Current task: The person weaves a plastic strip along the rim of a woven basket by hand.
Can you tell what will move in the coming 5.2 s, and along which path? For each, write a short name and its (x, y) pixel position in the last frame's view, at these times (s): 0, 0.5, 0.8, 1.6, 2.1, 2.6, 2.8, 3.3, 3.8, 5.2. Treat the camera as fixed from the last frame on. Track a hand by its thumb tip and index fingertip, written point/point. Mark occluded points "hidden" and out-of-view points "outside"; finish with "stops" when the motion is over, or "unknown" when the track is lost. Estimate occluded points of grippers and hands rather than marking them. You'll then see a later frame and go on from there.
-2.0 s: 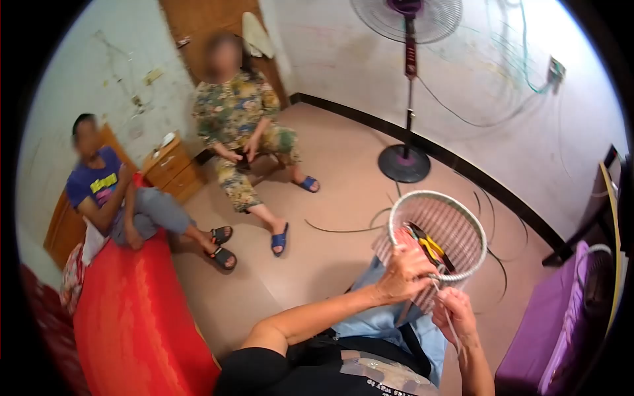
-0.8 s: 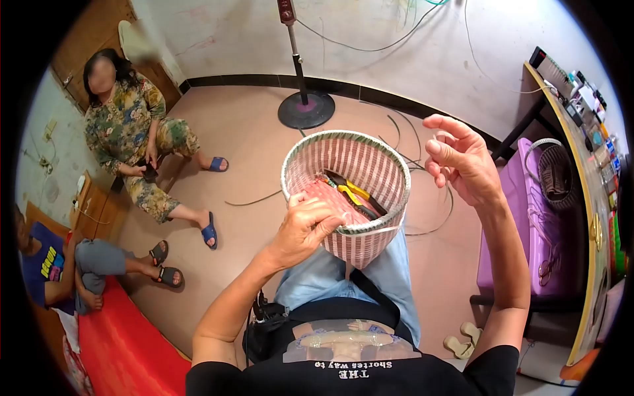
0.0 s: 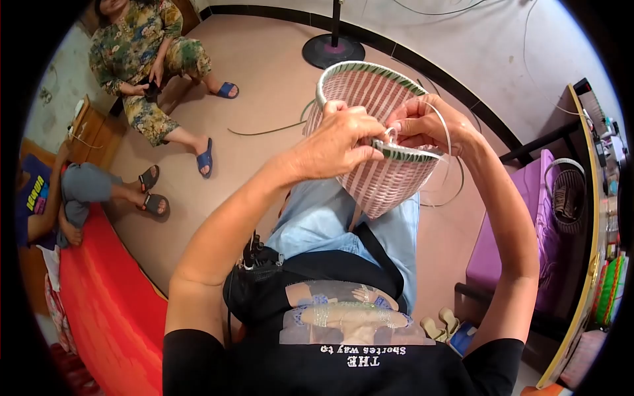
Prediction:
pink and white woven basket: (374, 139) (373, 139) (375, 134) (388, 134) (385, 133) (384, 132) (384, 130) (383, 131) (387, 133) (398, 138)
white plastic strip: (439, 117) (438, 119) (438, 119) (428, 169) (425, 165) (423, 157) (421, 155) (420, 153) (428, 150) (469, 225)
left hand: (378, 158)/(383, 146) (365, 140)/(378, 128) (365, 154)/(374, 138) (353, 202)/(363, 193) (352, 199)/(366, 189) (351, 189)/(364, 178) (349, 187)/(362, 176) (354, 190)/(366, 176) (370, 187)/(371, 178) (391, 205)/(396, 192)
right hand: (392, 126)/(390, 127) (383, 128)/(385, 129) (386, 128)/(386, 129) (381, 181)/(381, 181) (378, 178)/(377, 177) (377, 172)/(376, 170) (374, 169)/(375, 169) (374, 168)/(375, 165) (382, 164)/(382, 165) (443, 191)/(452, 185)

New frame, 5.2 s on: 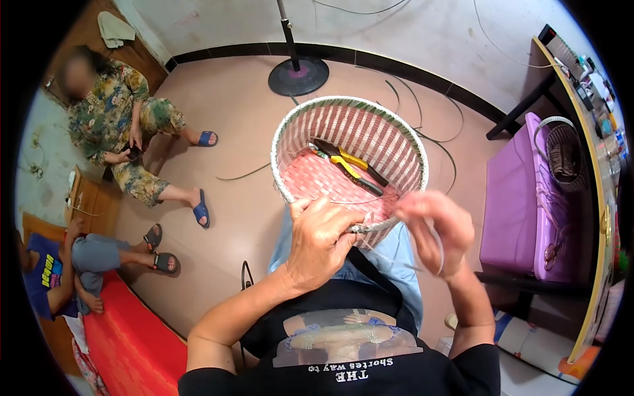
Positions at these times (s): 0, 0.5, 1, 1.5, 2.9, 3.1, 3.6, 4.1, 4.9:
white plastic strip: (436, 243) (374, 270) (372, 271) (376, 248) (370, 251) (370, 249) (377, 256) (380, 262) (369, 225)
right hand: (402, 213)/(407, 207) (385, 264)/(387, 254) (379, 254)/(379, 238) (384, 208)/(379, 203) (385, 251)/(380, 250) (382, 249)/(378, 247) (389, 264)/(388, 272) (383, 247)/(396, 269) (377, 194)/(385, 195)

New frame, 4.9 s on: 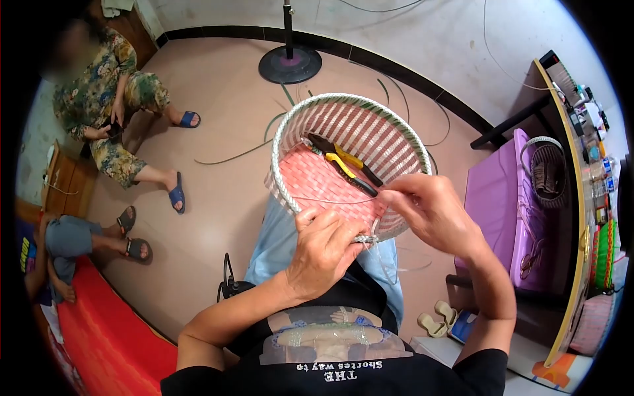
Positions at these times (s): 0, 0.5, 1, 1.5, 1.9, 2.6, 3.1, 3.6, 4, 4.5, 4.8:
pink and white woven basket: (350, 168) (352, 165) (352, 165) (352, 161) (354, 165) (356, 164) (356, 162) (362, 161) stops
white plastic strip: (375, 228) (373, 198) (368, 216) (383, 183) (387, 181) (383, 191) (374, 195) (379, 207) (416, 180) (367, 196) (390, 184)
left hand: (359, 245)/(361, 235) (363, 247)/(364, 231) (369, 244)/(360, 231) (367, 240)/(362, 227) (365, 245)/(361, 231) (367, 246)/(366, 238) (360, 253)/(361, 245) (364, 256)/(362, 248) (362, 257)/(354, 245) (355, 218)/(352, 237) (365, 212)/(356, 231)
right hand: (387, 197)/(393, 199) (383, 121)/(384, 119) (384, 190)/(374, 184) (408, 159)/(390, 150) (446, 111)/(437, 107) (402, 160)/(393, 157) (478, 93)/(476, 86) (394, 183)/(387, 184) (487, 124)/(481, 121) (364, 220)/(352, 221) (380, 221)/(366, 220)

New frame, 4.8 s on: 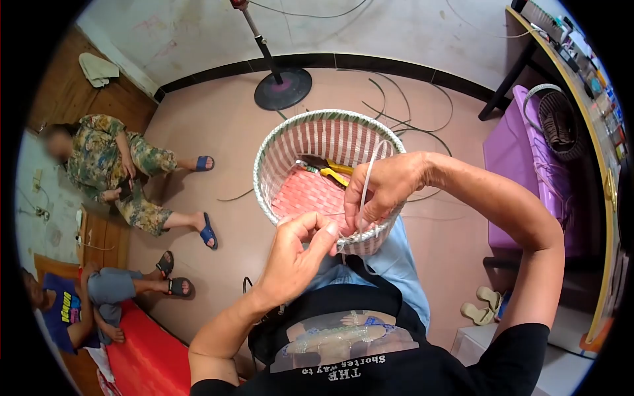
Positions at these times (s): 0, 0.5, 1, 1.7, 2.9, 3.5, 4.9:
pink and white woven basket: (330, 181) (333, 182) (335, 183) (333, 181) hidden (354, 185) (331, 194)
white plastic strip: (364, 193) (384, 209) (351, 240) (355, 199) hidden hidden (348, 214)
left hand: (337, 228)/(335, 246) (353, 242)/(334, 248) (359, 257)/(345, 257) (346, 251)/(345, 240) (357, 253)/(358, 245) (352, 255)/(357, 239) (335, 198)/(334, 187)
right hand: (364, 230)/(353, 230) (358, 231)/(356, 230) (345, 229)/(349, 229) (359, 159)/(361, 156) unknown

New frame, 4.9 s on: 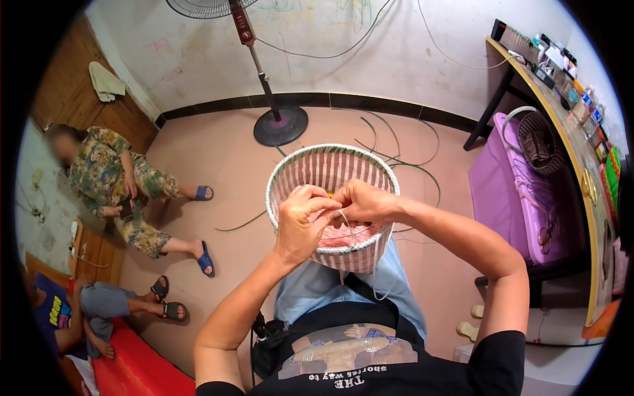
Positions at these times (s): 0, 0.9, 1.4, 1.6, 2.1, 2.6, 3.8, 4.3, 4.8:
white plastic strip: (347, 226) (336, 198) (348, 201) (340, 214) (334, 211) (345, 221) (337, 163) (334, 203) (341, 199)
left hand: (336, 212)/(335, 203) (315, 192)/(317, 194) (322, 190)/(324, 194) (322, 185)/(325, 191) (323, 188)/(327, 192) (325, 189)/(328, 195) (338, 208)/(341, 214) (327, 194)/(334, 199) (330, 197)/(334, 203)
right hand: (331, 224)/(330, 222) (348, 162)/(349, 160) (344, 141)/(343, 141) (346, 122)/(344, 121) (320, 174)/(322, 177) (322, 119)/(324, 127) (343, 68)/(340, 76) (311, 165)/(315, 172) (338, 137)/(339, 147)

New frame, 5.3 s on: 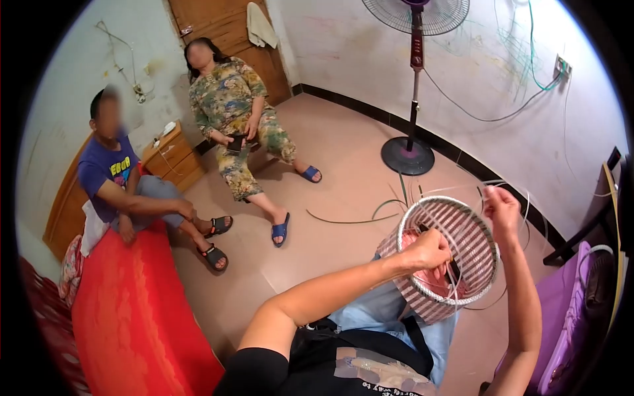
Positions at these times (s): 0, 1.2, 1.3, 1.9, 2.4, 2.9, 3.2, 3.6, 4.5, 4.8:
white plastic strip: (454, 243) (448, 242) (460, 236) (451, 243) (453, 256) (455, 256) (453, 253) stops
left hand: (446, 255)/(445, 263) (447, 255)/(446, 266) (448, 257)/(446, 267) (447, 253)/(445, 263) (448, 256)/(447, 264) (442, 298)/(441, 288) (434, 305)/(442, 294) (437, 303)/(445, 294) (432, 297)/(435, 288) (432, 298)/(435, 289)
right hand: (489, 188)/(485, 193) (469, 208)/(469, 218) (480, 195)/(479, 205) (472, 211)/(468, 216) (452, 246)/(450, 249) (446, 269)/(448, 271) (444, 290)/(442, 288) (446, 291)/(440, 285) (440, 287)/(435, 280) (440, 291)/(435, 287)

